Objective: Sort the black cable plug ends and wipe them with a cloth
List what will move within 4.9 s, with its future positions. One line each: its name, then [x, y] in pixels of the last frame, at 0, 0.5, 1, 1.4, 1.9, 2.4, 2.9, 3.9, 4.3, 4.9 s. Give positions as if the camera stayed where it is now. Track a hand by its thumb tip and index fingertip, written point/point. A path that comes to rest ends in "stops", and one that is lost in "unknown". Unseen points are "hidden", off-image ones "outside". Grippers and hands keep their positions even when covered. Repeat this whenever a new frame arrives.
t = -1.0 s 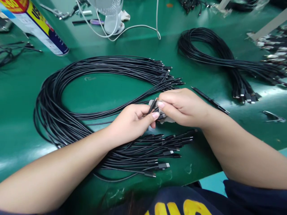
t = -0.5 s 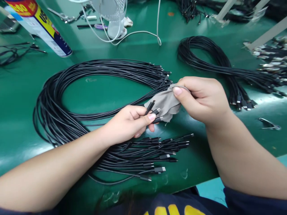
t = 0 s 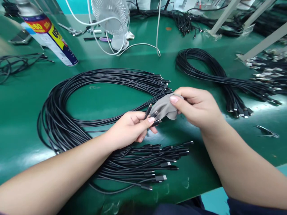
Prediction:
grey cloth: [165, 107] [156, 111] [164, 101] [162, 103] [160, 106] [158, 113] [157, 112] [158, 113] [159, 114] [157, 110]
bunch of black cables with plug ends: [150, 116] [148, 118] [144, 116] [147, 118] [149, 122] [149, 115] [146, 116] [145, 115] stops
left hand: [158, 118]/[155, 131] [158, 114]/[156, 124] [160, 120]/[151, 122] [160, 124]/[152, 126] [160, 142]/[152, 125] [161, 124]/[153, 117] [156, 129]/[153, 119] [157, 118]/[148, 127] stops
right hand: [168, 99]/[171, 109] [158, 109]/[158, 116] [170, 98]/[171, 103] unknown

